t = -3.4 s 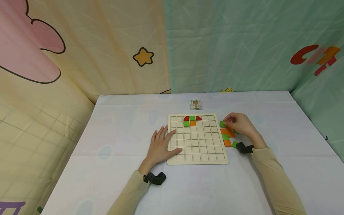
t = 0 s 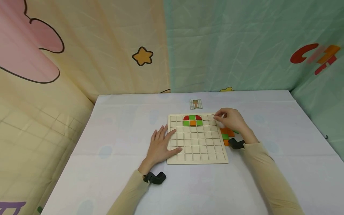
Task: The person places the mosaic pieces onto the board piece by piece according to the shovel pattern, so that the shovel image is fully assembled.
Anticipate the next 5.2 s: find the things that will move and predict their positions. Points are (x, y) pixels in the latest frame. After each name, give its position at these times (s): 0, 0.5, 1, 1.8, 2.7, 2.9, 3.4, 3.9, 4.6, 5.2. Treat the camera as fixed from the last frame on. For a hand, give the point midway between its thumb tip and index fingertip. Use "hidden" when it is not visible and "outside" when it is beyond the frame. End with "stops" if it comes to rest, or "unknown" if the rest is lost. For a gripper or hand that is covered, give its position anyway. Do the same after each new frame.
orange square tile: (228, 121) (228, 121) (227, 121) (228, 121) (217, 119) (209, 120) (192, 126) (187, 129) stops
right hand: (214, 118) (225, 120) (226, 121) (227, 121) (216, 119) (208, 121) (192, 126) (186, 128) stops

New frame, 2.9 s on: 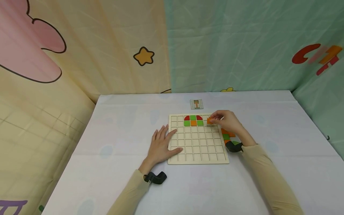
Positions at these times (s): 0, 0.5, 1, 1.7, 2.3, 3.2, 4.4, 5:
orange square tile: (210, 121) (192, 126) (188, 129) stops
right hand: (209, 121) (193, 126) (187, 128) (187, 128) (187, 128) (217, 123) (224, 132) (225, 131)

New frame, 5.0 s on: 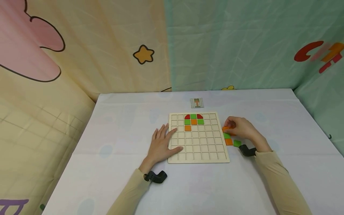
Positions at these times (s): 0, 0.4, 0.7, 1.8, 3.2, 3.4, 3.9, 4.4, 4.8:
orange square tile: (226, 128) (226, 128) (223, 126) (197, 127) stops
right hand: (225, 130) (226, 127) (223, 124) (197, 126) (199, 123) (208, 121) (229, 124) stops

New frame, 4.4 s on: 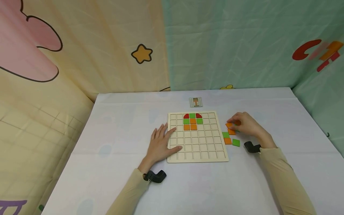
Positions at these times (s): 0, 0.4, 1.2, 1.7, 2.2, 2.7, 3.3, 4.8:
orange square tile: (230, 125) (230, 125) (228, 123) (217, 122) (204, 124) (200, 126) stops
right hand: (229, 126) (230, 125) (228, 124) (218, 123) (205, 124) (201, 125) (201, 126) (222, 118)

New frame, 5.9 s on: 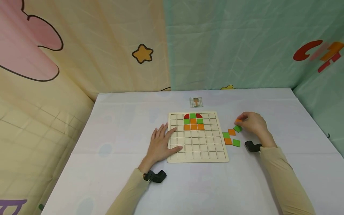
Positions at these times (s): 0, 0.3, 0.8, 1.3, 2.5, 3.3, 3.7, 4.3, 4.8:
orange square tile: (238, 122) (238, 121) (232, 121) (212, 127) (195, 133) stops
right hand: (237, 122) (236, 121) (231, 121) (212, 128) (194, 134) (199, 128) (221, 126) (231, 132) (232, 133)

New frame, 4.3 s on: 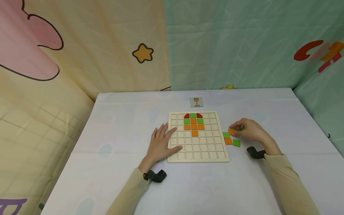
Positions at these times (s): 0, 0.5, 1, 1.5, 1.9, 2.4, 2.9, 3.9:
orange square tile: (232, 131) (232, 132) (231, 129) (212, 134) (199, 138) (196, 140) stops
right hand: (231, 132) (232, 133) (232, 130) (211, 136) (200, 137) (196, 139) (196, 138) (229, 137)

